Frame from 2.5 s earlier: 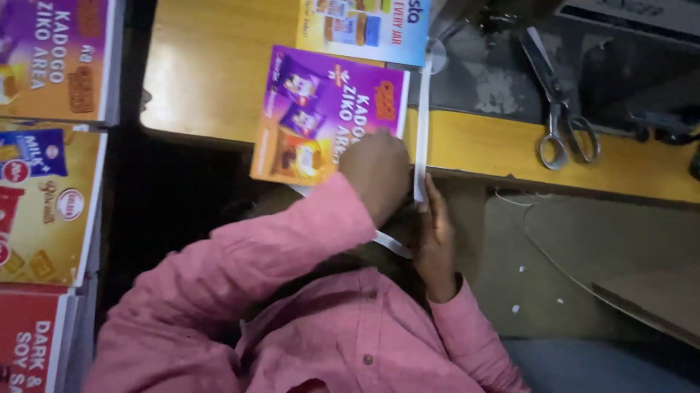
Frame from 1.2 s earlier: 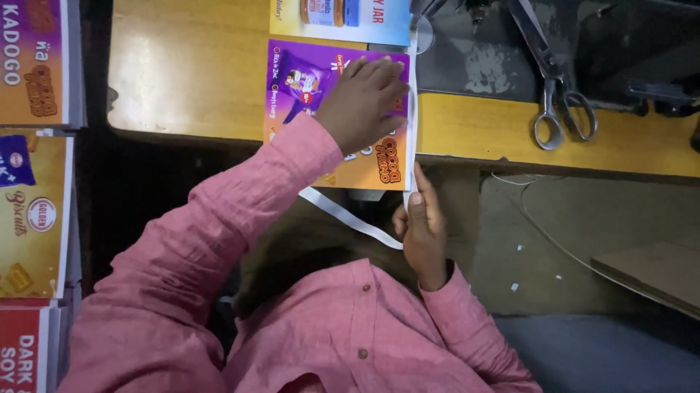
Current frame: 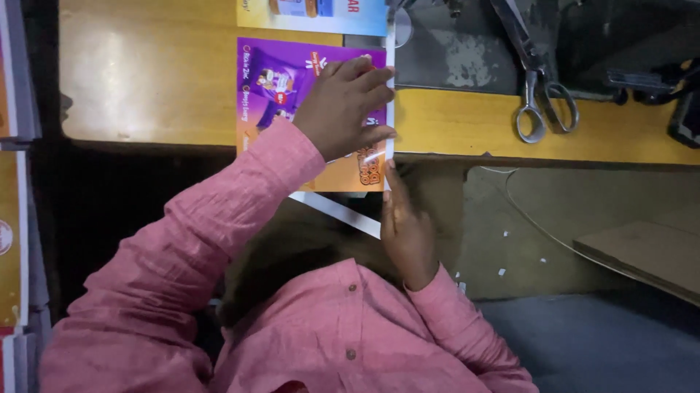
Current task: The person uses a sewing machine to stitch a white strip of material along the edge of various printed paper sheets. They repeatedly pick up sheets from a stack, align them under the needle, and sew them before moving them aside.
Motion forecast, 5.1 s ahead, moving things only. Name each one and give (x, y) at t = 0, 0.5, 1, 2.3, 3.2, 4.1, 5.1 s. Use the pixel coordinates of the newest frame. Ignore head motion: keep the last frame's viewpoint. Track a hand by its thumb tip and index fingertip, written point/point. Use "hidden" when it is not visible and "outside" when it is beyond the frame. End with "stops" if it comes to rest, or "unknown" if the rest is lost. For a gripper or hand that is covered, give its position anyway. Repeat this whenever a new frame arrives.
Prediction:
purple and orange printed sheet: (313, 115) (313, 93) (312, 67) (308, 36) outside outside outside
long white strip: (388, 175) (391, 158) (392, 147) (387, 126) (392, 66) (390, 146) (389, 146)
left hand: (394, 136)/(391, 99) (395, 114)/(392, 80) (391, 93)/(384, 82) (381, 116)/(380, 105) (384, 67)/(398, 29) (398, 130)/(394, 102) (252, 109)/(239, 88)
right hand: (385, 200)/(389, 166) (387, 183)/(392, 148) (390, 161)/(396, 133) (397, 141)/(387, 110) (392, 70)/(391, 53) (391, 187)/(389, 147) (394, 186)/(395, 155)

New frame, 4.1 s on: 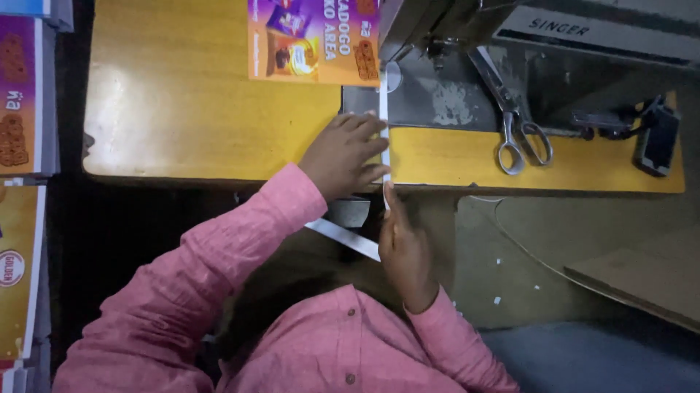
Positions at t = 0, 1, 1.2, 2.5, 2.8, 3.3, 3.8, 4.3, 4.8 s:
gold biscuit advert sheet: (11, 271) (11, 271) (11, 271) outside outside outside outside outside outside
long white strip: (386, 183) (385, 184) (381, 191) (386, 195) (385, 199) (384, 191) stops
left hand: (393, 170)/(388, 146) (264, 153)/(253, 137) (74, 178)/(13, 161) (37, 275)/(7, 279) (50, 271)/(0, 277) (22, 267)/outside (20, 268)/(1, 273) (19, 266)/(5, 270) (35, 271)/(2, 266)
right hand: (388, 220)/(385, 184) (391, 219)/(391, 192) (386, 225)/(388, 197) stops

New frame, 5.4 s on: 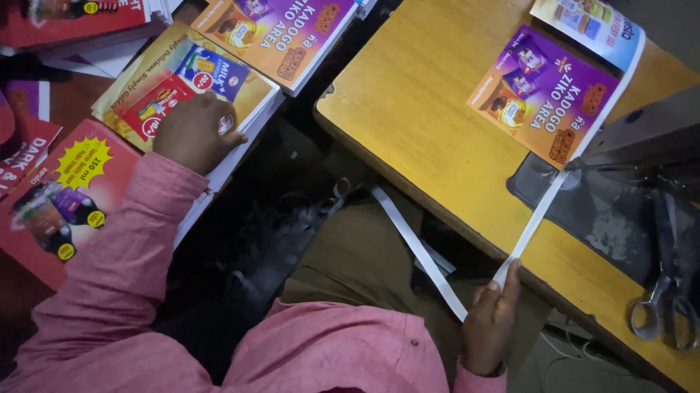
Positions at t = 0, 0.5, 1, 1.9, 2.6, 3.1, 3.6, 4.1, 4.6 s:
gold biscuit advert sheet: (184, 98) (185, 99) (183, 99) (450, 177) (464, 189) (477, 186) stops
left hand: (246, 139)/(231, 118) (246, 139)/(228, 129) (242, 137)/(225, 128) (505, 227)/(503, 220) (503, 222)/(511, 213) (523, 223)/(536, 205) (529, 222)/(549, 211) (525, 243)/(538, 213) (522, 247)/(535, 217)
right hand: (499, 285)/(516, 264) (497, 287)/(514, 264) (496, 288)/(514, 264) (508, 283)/(521, 259) (513, 281)/(530, 258) (514, 284)/(524, 261) (496, 290)/(514, 257) (494, 282)/(508, 258) (497, 283)/(510, 262)

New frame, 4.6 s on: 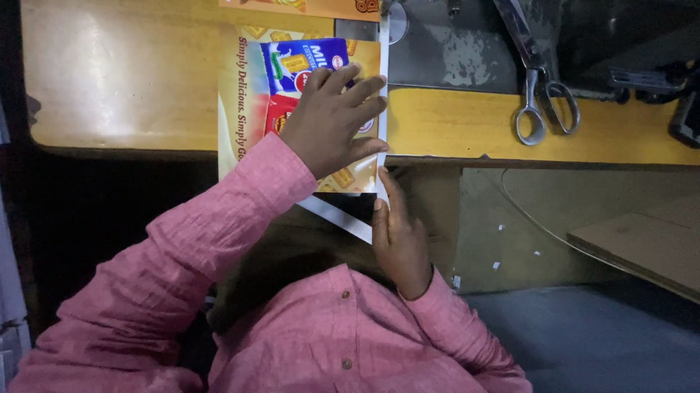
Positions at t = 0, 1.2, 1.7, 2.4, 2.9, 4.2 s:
gold biscuit advert sheet: (300, 109) (300, 66) (297, 46) outside outside outside
long white strip: (381, 175) (379, 168) (381, 149) (382, 94) (385, 86) (382, 156)
left hand: (386, 148)/(380, 107) (387, 147)/(381, 115) (376, 132)/(375, 118) (373, 77)/(376, 75) (375, 61)/(379, 58) (389, 130)/(380, 96)
right hand: (379, 205)/(383, 172) (381, 190)/(379, 156) (389, 165)/(379, 133) (390, 102)/(379, 79) (394, 96)/(385, 73) (382, 183)/(384, 145)

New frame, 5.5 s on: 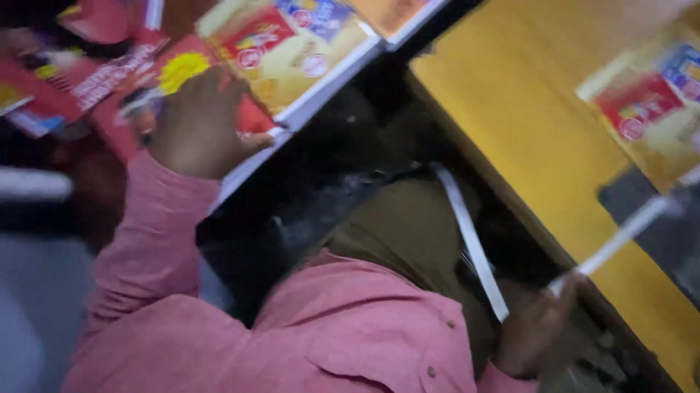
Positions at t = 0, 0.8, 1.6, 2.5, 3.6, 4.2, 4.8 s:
red soy sauce advert sheet: (186, 115) (177, 125) (529, 158) (567, 194) (567, 191) stops
long white strip: (580, 273) (570, 274) (595, 270) (575, 290) (577, 283) stops
left hand: (273, 142)/(242, 96) (228, 148)/(229, 152) (610, 220)/(603, 221) (532, 266)/(590, 259) (600, 250)/(655, 237) (600, 268)/(620, 241) (597, 267)/(619, 240)
right hand: (552, 297)/(580, 278) (549, 292)/(576, 273) (568, 294)/(595, 273) (568, 302)/(595, 282) (564, 297)/(590, 279) (551, 296)/(583, 278) (552, 297)/(583, 277)

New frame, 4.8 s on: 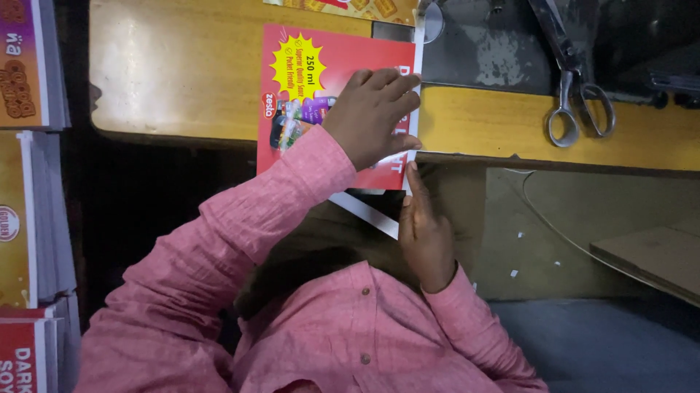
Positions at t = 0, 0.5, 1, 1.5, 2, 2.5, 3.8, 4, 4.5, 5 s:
red soy sauce advert sheet: (339, 107) (337, 107) (336, 94) (340, 84) (339, 78) (341, 63) (339, 9) stops
long white strip: (409, 175) (408, 176) (411, 166) (412, 163) (412, 171) (412, 168) (416, 149) (414, 171) (415, 179) (414, 169)
left hand: (419, 145)/(414, 107) (419, 147)/(416, 106) (419, 133)/(415, 92) (421, 122)/(416, 84) (420, 160)/(417, 134) (413, 152)/(414, 140) (418, 110)/(423, 99) (428, 151)/(424, 120) (431, 159)/(422, 126) (429, 143)/(416, 110)
right hand: (408, 203)/(412, 168) (409, 202)/(412, 168) (410, 194)/(414, 157) (409, 189)/(416, 155) (412, 201)/(411, 171) (415, 191)/(414, 157) (423, 166)/(415, 136) (418, 190)/(416, 162) (416, 196)/(416, 167) (415, 193)/(413, 157)

